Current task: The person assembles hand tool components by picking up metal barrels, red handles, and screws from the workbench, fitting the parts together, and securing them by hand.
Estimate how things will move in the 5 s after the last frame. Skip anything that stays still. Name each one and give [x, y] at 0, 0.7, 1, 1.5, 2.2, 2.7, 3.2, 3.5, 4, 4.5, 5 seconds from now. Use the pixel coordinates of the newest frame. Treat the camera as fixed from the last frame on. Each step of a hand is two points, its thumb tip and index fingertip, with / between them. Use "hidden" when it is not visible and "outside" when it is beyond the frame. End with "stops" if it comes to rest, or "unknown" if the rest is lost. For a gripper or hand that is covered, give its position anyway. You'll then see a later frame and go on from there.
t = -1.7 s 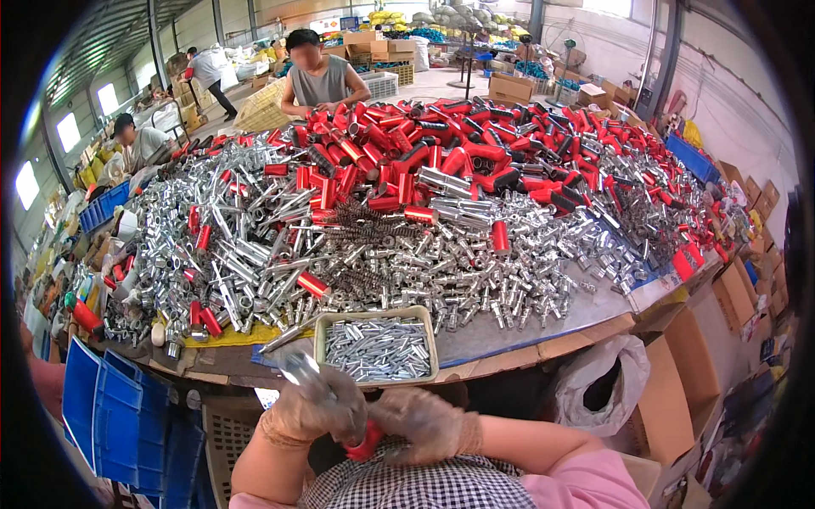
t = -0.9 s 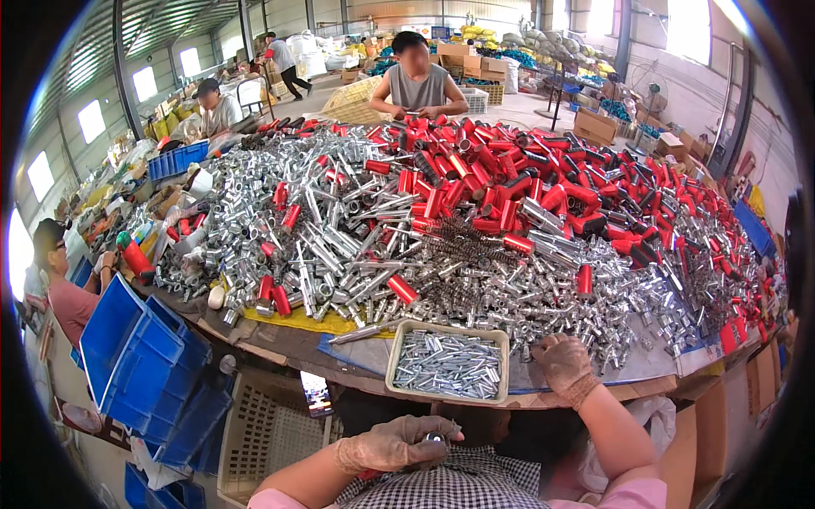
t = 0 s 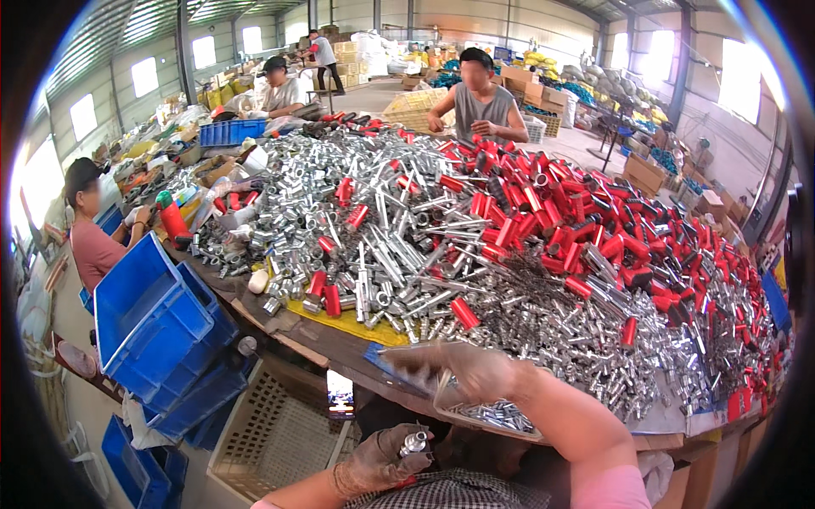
chrome tool with red pistol grip: [407, 456] [433, 456] [465, 464] [473, 472] [473, 473] [465, 480] [425, 455] [485, 463] [499, 471] stops
small chrome fitting: [533, 420] [470, 438] [502, 461] [518, 463] [517, 466] [516, 477] [344, 401] [428, 426] hidden hidden hidden
left hand: [428, 462]/[428, 437] [459, 469]/[468, 441] [481, 494]/[498, 460] [494, 491]/[493, 471] [492, 495]/[495, 474] [486, 491]/[498, 469] [384, 414]/[396, 417] [452, 439]/[466, 441] [474, 459]/[477, 463] [358, 435]/[342, 416] [358, 438]/[346, 420]
right hand: [415, 403]/[399, 363] [485, 443]/[463, 434] [487, 481]/[484, 447] [521, 457]/[530, 405] [514, 475]/[508, 426] [510, 488]/[499, 464] [480, 501]/[473, 458] [510, 502]/[507, 469] [510, 477]/[509, 475] [500, 471]/[498, 470] [501, 472]/[500, 471]

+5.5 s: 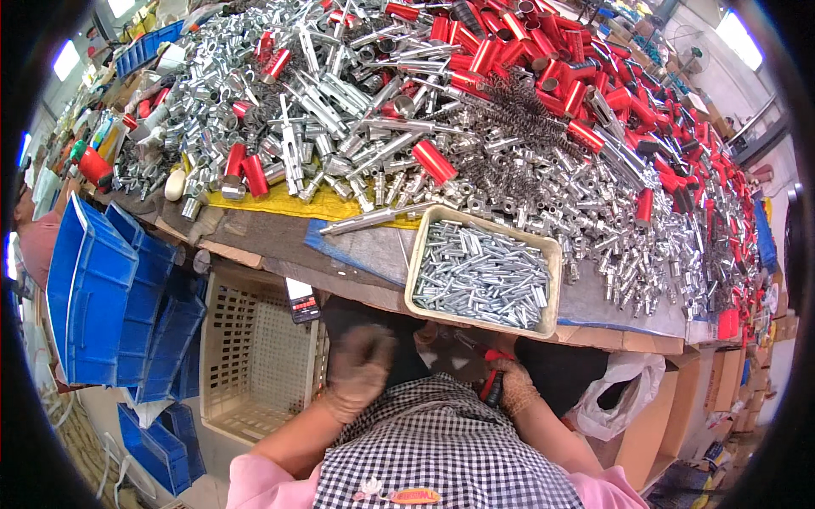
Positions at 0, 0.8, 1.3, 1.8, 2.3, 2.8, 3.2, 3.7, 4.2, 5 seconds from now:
chrome tool with red pistol grip: [490, 358] [493, 361] [495, 362] [489, 361] [496, 364] hidden hidden hidden [473, 393] [263, 380]
left hand: [389, 347]/[390, 338] [493, 364]/[494, 374] [494, 362]/[495, 366] [482, 354]/[491, 362] [491, 355]/[493, 356] [452, 372]/[460, 354] [439, 379]/[443, 375] [483, 378]/[484, 369] [390, 317]/[406, 333] [284, 398]/[280, 395]
right hand: [494, 362]/[491, 358] [495, 371]/[489, 366] [495, 370]/[487, 362] [483, 363]/[479, 361] [497, 367]/[490, 364] [478, 303]/[488, 291] [459, 320]/[466, 311] [456, 333]/[456, 328] [512, 434]/[494, 399] [378, 417]/[370, 388]

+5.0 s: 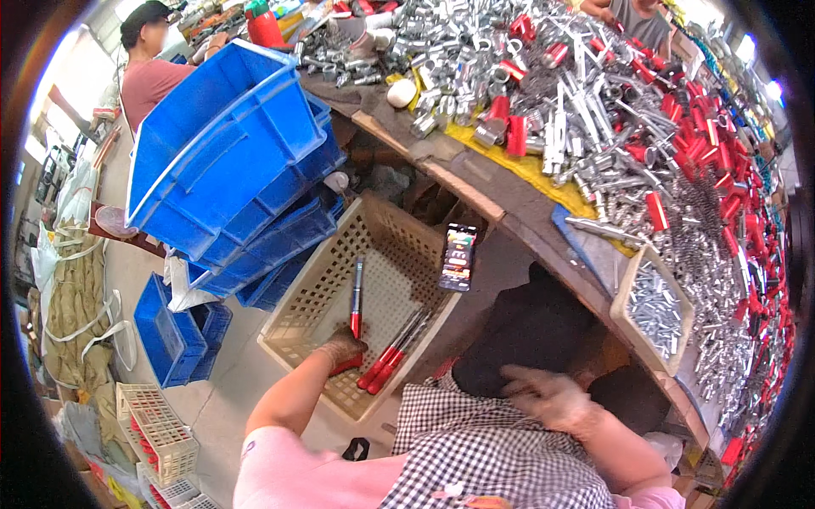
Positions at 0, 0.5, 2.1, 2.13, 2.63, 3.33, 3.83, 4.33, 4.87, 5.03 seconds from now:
left hand: [370, 348]/[363, 342] [464, 243]/[466, 225] [472, 289]/[443, 258] [477, 290]/[448, 257] [464, 292]/[439, 260] [458, 287]/[431, 259] [457, 284]/[431, 257] [461, 285]/[430, 257] [464, 301]/[443, 275] [464, 301]/[440, 272]
right hand: [516, 402]/[510, 373] [545, 383]/[548, 368] [562, 394]/[566, 373] [565, 395]/[570, 374] [578, 397]/[581, 378] [565, 400]/[568, 384] stops

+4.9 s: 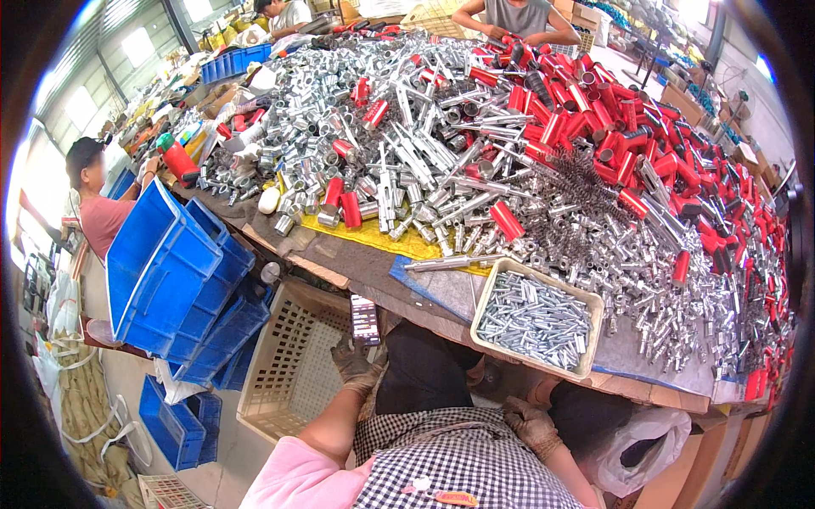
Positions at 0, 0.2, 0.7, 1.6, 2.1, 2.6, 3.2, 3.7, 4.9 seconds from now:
left hand: [387, 354]/[363, 336] [387, 354]/[361, 334] [385, 343]/[361, 321] [379, 354]/[353, 334] [383, 353]/[359, 337] [377, 353]/[350, 335] [443, 278]/[428, 242] [521, 240]/[491, 195] [508, 294]/[521, 278]
right hand: [508, 417]/[511, 400] [507, 416]/[510, 399] [508, 416]/[511, 400] [507, 416]/[509, 401] [507, 415]/[510, 400] [506, 415]/[509, 401] [537, 415]/[538, 386] [647, 308]/[659, 277] [505, 366]/[510, 314]

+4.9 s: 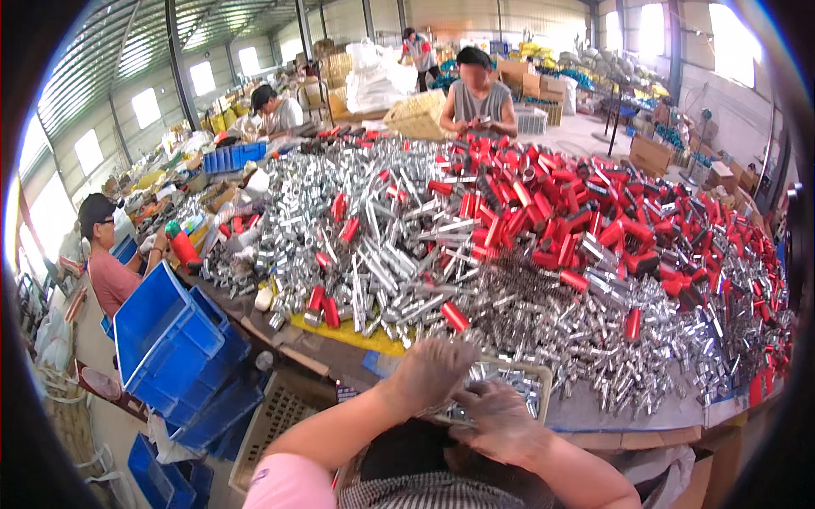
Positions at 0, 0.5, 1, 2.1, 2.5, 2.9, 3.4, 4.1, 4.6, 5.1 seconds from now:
long stepped steel rod: hidden [440, 410] [452, 404] [612, 384] [609, 388] [616, 388] [614, 394] [549, 397] [576, 388] [604, 376]
short steel sleeve: hidden hidden hidden hidden hidden hidden hidden hidden [432, 280] [466, 319]
left hand: [460, 374]/[468, 361] [443, 346]/[439, 339] [429, 369]/[425, 361] [380, 297]/[377, 288] [434, 267]/[434, 261] [437, 256]/[434, 257] [434, 251]/[430, 248] [431, 244]/[429, 237] [436, 293]/[430, 278] [481, 392]/[488, 354]
right hand: [459, 431]/[463, 390] [443, 422]/[448, 391] [454, 416]/[448, 389] [621, 382]/[606, 374] [616, 384]/[598, 386] [621, 387]/[602, 390] [626, 388]/[603, 393] [555, 404]/[568, 382] [572, 398]/[581, 380] [592, 391]/[595, 376]

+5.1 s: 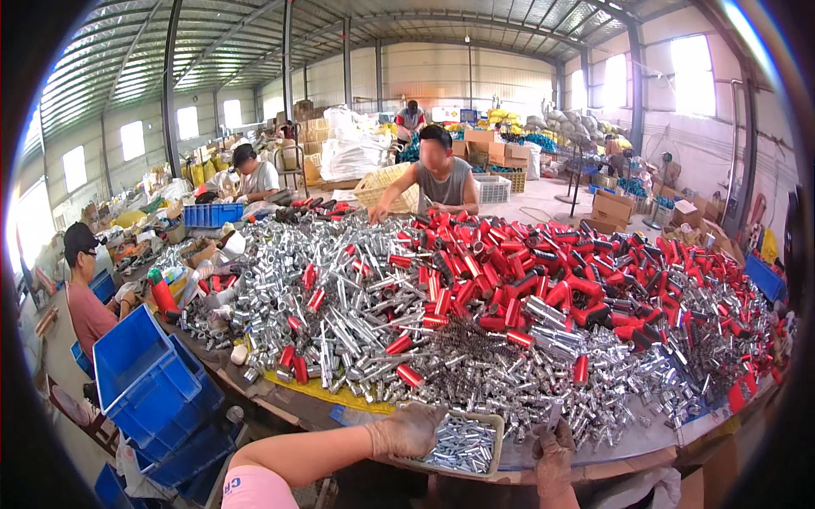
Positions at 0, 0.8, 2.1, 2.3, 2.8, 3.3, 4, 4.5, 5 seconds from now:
long stepped steel rod: [555, 417] [493, 451] [588, 414] [551, 437] [498, 475] [514, 464] [565, 465] [524, 456] [511, 448]
short steel sleeve: [418, 376] [485, 439] [618, 389] [547, 403] [474, 470] [493, 451] [546, 449] [506, 442] [492, 433]
chrome barrel tube: hidden [546, 311] [546, 311] [546, 311] [546, 311] [546, 311] [551, 309] [449, 431] [442, 439]
left hand: [437, 440]/[442, 407] [477, 430]/[480, 414] [457, 448]/[453, 435] [430, 424]/[426, 412] [471, 482]/[479, 457] [488, 460]/[494, 446] [552, 342]/[561, 331] [444, 412]/[425, 414] [329, 339]/[301, 325]
right hand: [545, 431]/[547, 418] [494, 466]/[496, 449] [583, 404]/[580, 397] [558, 438]/[554, 428] [500, 484]/[493, 464] [511, 474]/[510, 453] [560, 476]/[567, 460] [524, 468]/[528, 451] [512, 464]/[520, 444]

